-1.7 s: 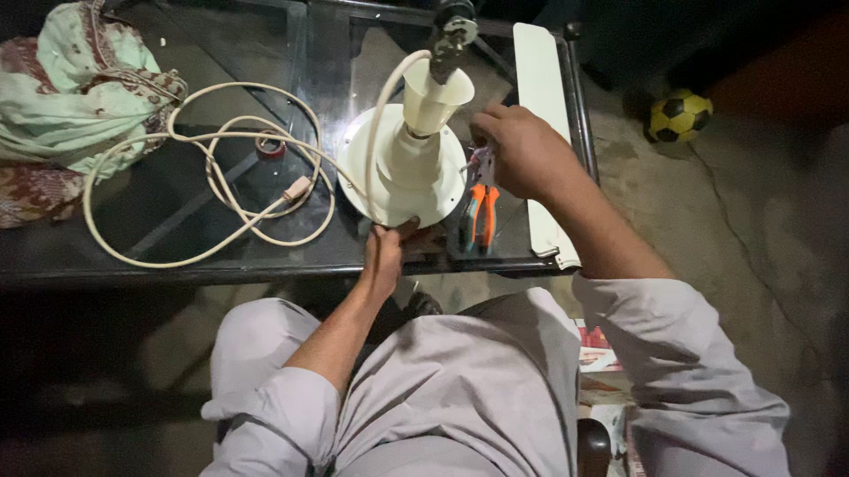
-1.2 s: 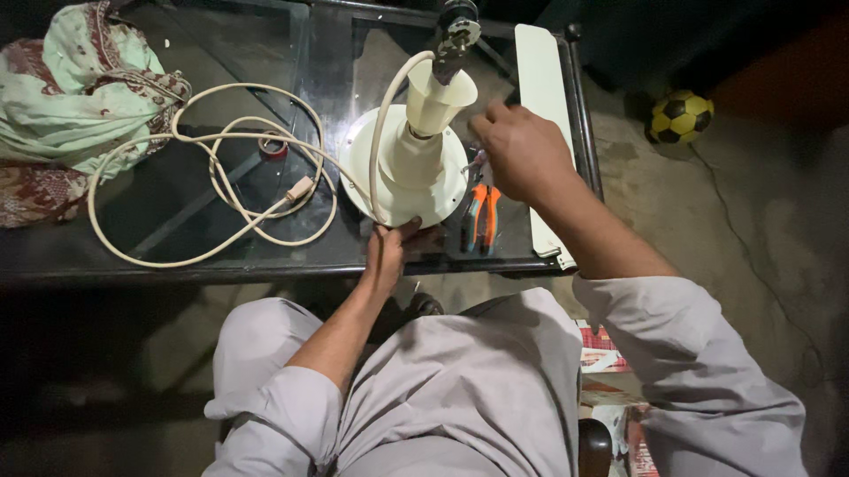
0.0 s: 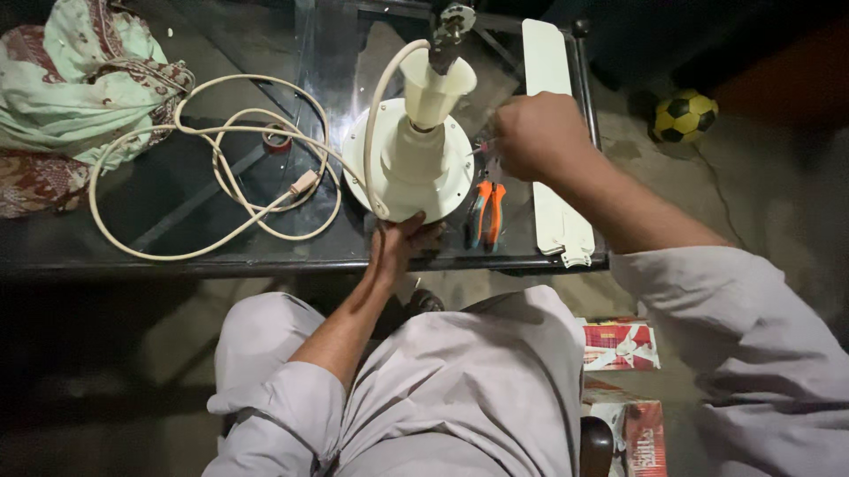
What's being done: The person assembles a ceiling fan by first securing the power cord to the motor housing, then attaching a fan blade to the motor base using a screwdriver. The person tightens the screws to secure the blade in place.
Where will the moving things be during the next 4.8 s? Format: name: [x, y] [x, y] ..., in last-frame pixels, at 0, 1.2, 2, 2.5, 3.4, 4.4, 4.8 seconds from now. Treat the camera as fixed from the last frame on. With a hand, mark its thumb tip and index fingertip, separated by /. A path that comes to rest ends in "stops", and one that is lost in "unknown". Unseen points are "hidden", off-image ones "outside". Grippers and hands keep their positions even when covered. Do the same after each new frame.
right hand: [503, 152]/[512, 143] [490, 149]/[500, 144] [506, 148]/[518, 152] [492, 151]/[499, 148] [464, 168]/[478, 169] stops

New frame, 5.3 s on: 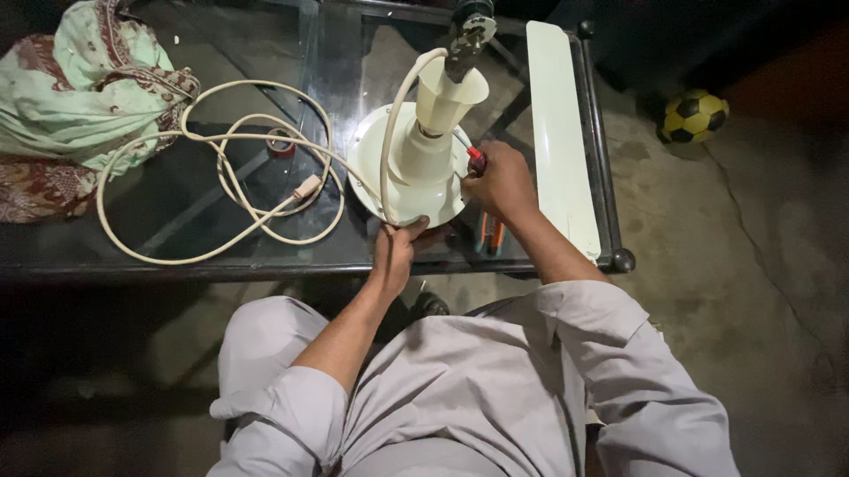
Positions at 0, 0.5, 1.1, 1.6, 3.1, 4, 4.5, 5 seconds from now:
red and blue handled screwdriver: [475, 155] [470, 153] [470, 151] [470, 151] [510, 126] [461, 161] [458, 160] [465, 154]
cream cup-shaped fan canopy: [448, 98] [448, 98] [448, 98] [448, 98] [448, 98] [442, 36] outside outside
left hand: [424, 218]/[430, 205] [424, 219]/[428, 203] [422, 218]/[429, 205] [422, 217]/[426, 202] [447, 237]/[442, 241] [487, 88]/[469, 66] [497, 47]/[477, 12] [502, 68]/outside
right hand: [467, 178]/[479, 168] [469, 177]/[476, 169] [470, 176]/[479, 165] [466, 180]/[479, 167] [494, 143]/[502, 129] [415, 175]/[439, 128] [416, 172]/[439, 126] [422, 171]/[451, 122]

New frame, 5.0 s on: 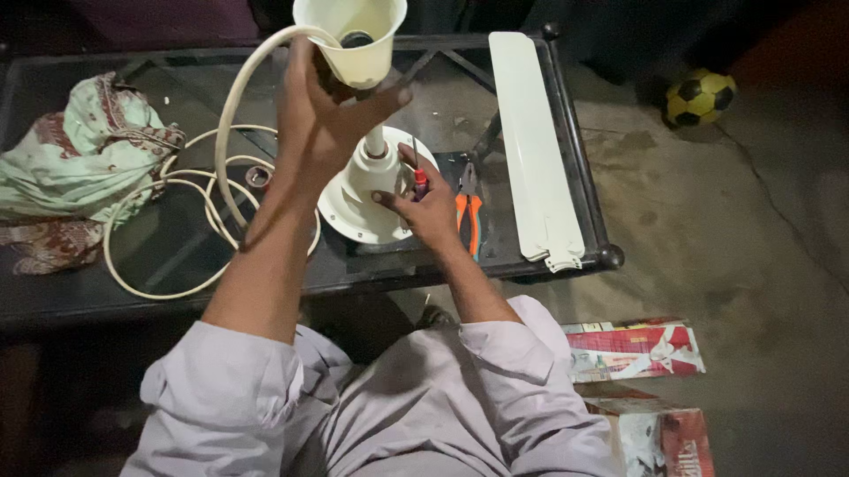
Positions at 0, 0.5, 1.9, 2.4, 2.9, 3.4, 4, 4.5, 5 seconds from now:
red and blue handled screwdriver: [419, 176] [454, 213] [467, 177] [379, 237] [384, 240] [377, 242] [388, 245] [437, 231] [439, 224]
white fan blade: [533, 151] [533, 151] [533, 151] [533, 151] [531, 143] [542, 127] [573, 176] [570, 204] [552, 200]
left hand: [404, 98]/[349, 38] [404, 249]/[388, 232] [402, 195]/[321, 162] [401, 238]/[409, 238] [396, 248]/[395, 252] [382, 247]/[382, 250] [417, 242]/[416, 248] [461, 214]/[468, 219] [461, 209]/[459, 207]
right hand: [378, 197]/[403, 148] [441, 209]/[442, 211] [440, 178]/[456, 169] [409, 248]/[397, 241] [521, 208]/[573, 184] [553, 169]/[555, 166] [523, 187]/[531, 177] [510, 204]/[517, 198] [505, 198]/[496, 212]

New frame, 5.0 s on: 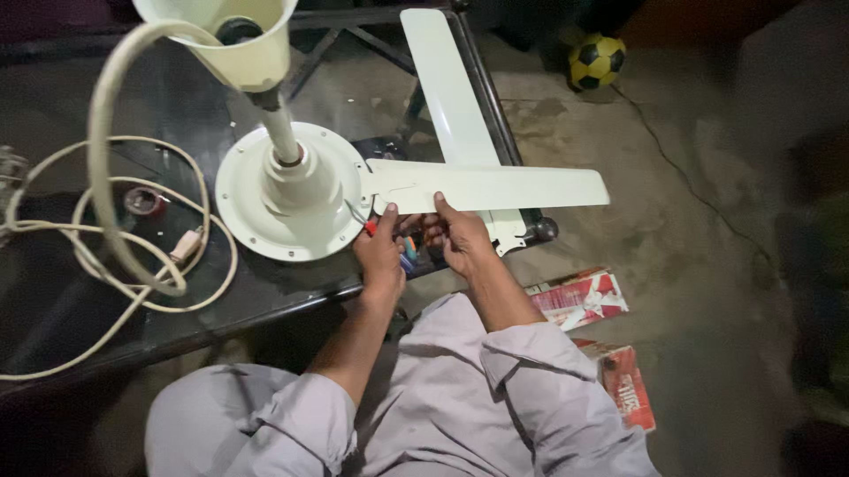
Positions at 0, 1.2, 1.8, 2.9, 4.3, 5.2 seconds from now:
right hand: [439, 191]/[431, 206] [402, 146]/[393, 135] [372, 184]/[367, 174] [369, 210]/[359, 193] [373, 205]/[370, 197] [373, 210]/[370, 202]

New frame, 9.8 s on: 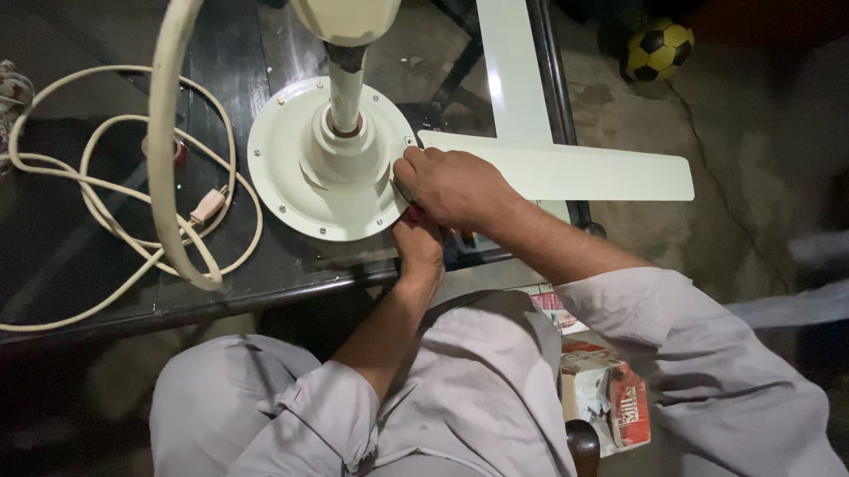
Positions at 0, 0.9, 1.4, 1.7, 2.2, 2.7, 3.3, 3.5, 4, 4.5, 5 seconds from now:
white fan blade: [552, 171] [549, 164] [544, 164] [547, 166] [550, 168] [551, 174] [543, 169] [544, 171] [563, 184] stops
small metal screw: hidden hidden hidden hidden hidden hidden hidden hidden [406, 125] [413, 138] [411, 143]
right hand: [413, 197]/[415, 175] [418, 201]/[423, 175] [411, 195]/[416, 173] [412, 191]/[421, 179] [457, 123]/[456, 109] [445, 131]/[448, 109] [433, 123]/[429, 111] [431, 121]/[430, 108] [417, 128]/[414, 117] [424, 143]/[418, 131] [420, 147]/[412, 137]

